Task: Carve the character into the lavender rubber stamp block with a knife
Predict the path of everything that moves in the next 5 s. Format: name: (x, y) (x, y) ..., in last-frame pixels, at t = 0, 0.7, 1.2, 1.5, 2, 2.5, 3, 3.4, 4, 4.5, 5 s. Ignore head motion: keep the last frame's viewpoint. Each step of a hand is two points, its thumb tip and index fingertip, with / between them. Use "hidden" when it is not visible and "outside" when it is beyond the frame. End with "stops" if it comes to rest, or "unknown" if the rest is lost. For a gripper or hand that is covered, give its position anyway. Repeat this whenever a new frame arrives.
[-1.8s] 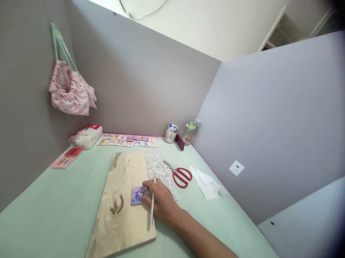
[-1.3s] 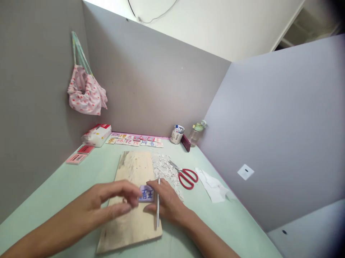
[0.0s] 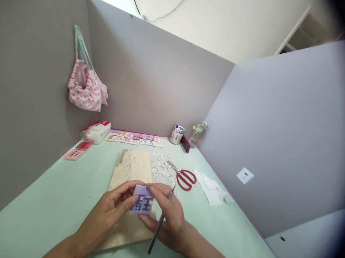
lavender rubber stamp block: (142, 201) (143, 201) (143, 201) (143, 201) (143, 199) (144, 197) (133, 204) (119, 202) (120, 208) (121, 210) (121, 211)
silver craft knife: (161, 219) (162, 220) (162, 220) (163, 220) (163, 218) (170, 214) (144, 223) (153, 227) (156, 232) (150, 236) (148, 237)
left hand: (139, 195)/(145, 183) (136, 192)/(145, 183) (136, 192)/(145, 182) (136, 192)/(145, 184) (136, 194)/(142, 182) (137, 198)/(141, 190) (132, 188)/(136, 197) (123, 183)/(131, 189) (123, 182)/(135, 190) (125, 185)/(132, 197) (124, 186)/(131, 198)
right hand: (144, 215)/(151, 189) (145, 215)/(153, 186) (144, 215)/(153, 186) (145, 216)/(153, 186) (144, 216)/(153, 185) (149, 197)/(157, 180) (132, 208)/(139, 187) (163, 238)/(138, 208) (143, 218)/(139, 219) (139, 218)/(134, 228) (136, 221)/(131, 228)

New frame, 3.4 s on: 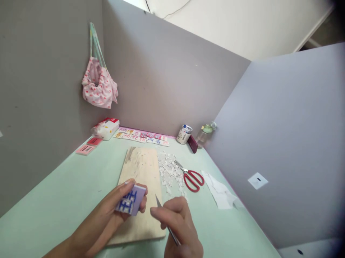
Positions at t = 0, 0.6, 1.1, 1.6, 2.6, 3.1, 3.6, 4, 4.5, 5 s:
lavender rubber stamp block: (131, 199) (131, 205) (133, 207) (133, 208) (132, 208) (132, 207) (132, 206) (132, 207) (133, 208) (131, 210)
silver craft knife: (170, 229) (171, 234) (164, 237) (161, 238) (144, 240) (143, 240) (142, 239) (142, 240) (143, 239) (167, 236)
left hand: (134, 181)/(142, 187) (134, 179)/(145, 188) (136, 183)/(142, 195) (136, 184)/(142, 196) (135, 184)/(143, 195) (135, 183)/(139, 203) (136, 184)/(137, 205) (137, 183)/(139, 198) (136, 184)/(142, 195) (135, 184)/(140, 199)
right hand: (182, 242)/(153, 208) (157, 218)/(153, 218) (152, 218)/(148, 227) (148, 220)/(144, 227) (144, 221)/(140, 242) (145, 219)/(139, 240) (146, 219)/(139, 238) (144, 220)/(139, 241) (145, 220)/(140, 239) (140, 219)/(145, 223)

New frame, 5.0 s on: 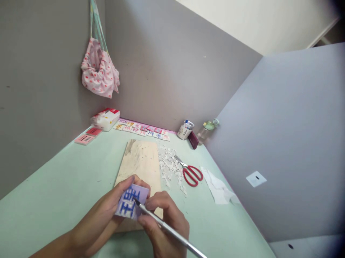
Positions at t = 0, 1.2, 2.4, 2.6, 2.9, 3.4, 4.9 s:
lavender rubber stamp block: (132, 201) (136, 219) (134, 213) (135, 215) (135, 215) (135, 214) (135, 206)
silver craft knife: (169, 229) (178, 206) (163, 249) (181, 244) (182, 242) (173, 244) (155, 243)
left hand: (136, 176)/(141, 191) (145, 191)/(142, 211) (143, 184)/(145, 198) (144, 185)/(146, 201) (144, 185)/(147, 202) (145, 185)/(148, 204) (141, 180)/(142, 199)
right hand: (141, 211)/(146, 216) (152, 210)/(154, 216) (148, 231)/(139, 227) (156, 228)/(145, 228) (157, 224)/(146, 226) (152, 221)/(144, 227) (149, 212)/(148, 227)

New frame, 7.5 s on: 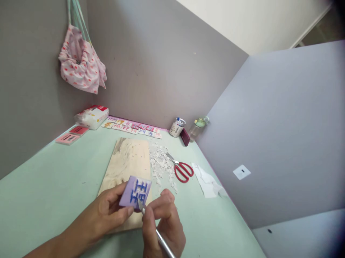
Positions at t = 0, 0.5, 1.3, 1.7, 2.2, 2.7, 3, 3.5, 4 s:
silver craft knife: (159, 235) (144, 239) (173, 229) (179, 221) (168, 220) (182, 219) (163, 228) (155, 233) (153, 232)
left hand: (137, 204)/(145, 191) (141, 214)/(143, 209) (144, 210)/(141, 219) (144, 212)/(141, 223) (144, 209)/(146, 204) (135, 193)/(134, 200) (134, 194)/(132, 201) (137, 194)/(133, 200) (139, 198)/(135, 201)
right hand: (149, 206)/(148, 223) (142, 213)/(138, 233) (152, 196)/(153, 217) (170, 205)/(165, 194) (150, 193)/(153, 189) (186, 210)/(166, 189) (153, 211)/(151, 211) (148, 213)/(147, 224) (147, 212)/(144, 225)

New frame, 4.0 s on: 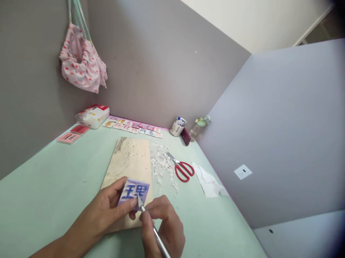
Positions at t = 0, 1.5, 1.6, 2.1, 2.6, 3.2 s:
lavender rubber stamp block: (134, 194) (135, 198) (134, 198) (134, 199) (134, 198) (127, 185)
silver craft knife: (155, 231) (160, 232) (165, 233) (176, 228) (176, 224) (174, 213)
left hand: (140, 197)/(136, 200) (142, 201)/(139, 204) (142, 201)/(139, 207) (141, 204)/(139, 204) (142, 204)/(140, 202) (133, 184)/(133, 184)
right hand: (148, 211)/(146, 224) (148, 212)/(151, 223) (150, 215)/(152, 221) (155, 208)/(153, 212) (164, 207)/(158, 206) (159, 190)/(156, 188)

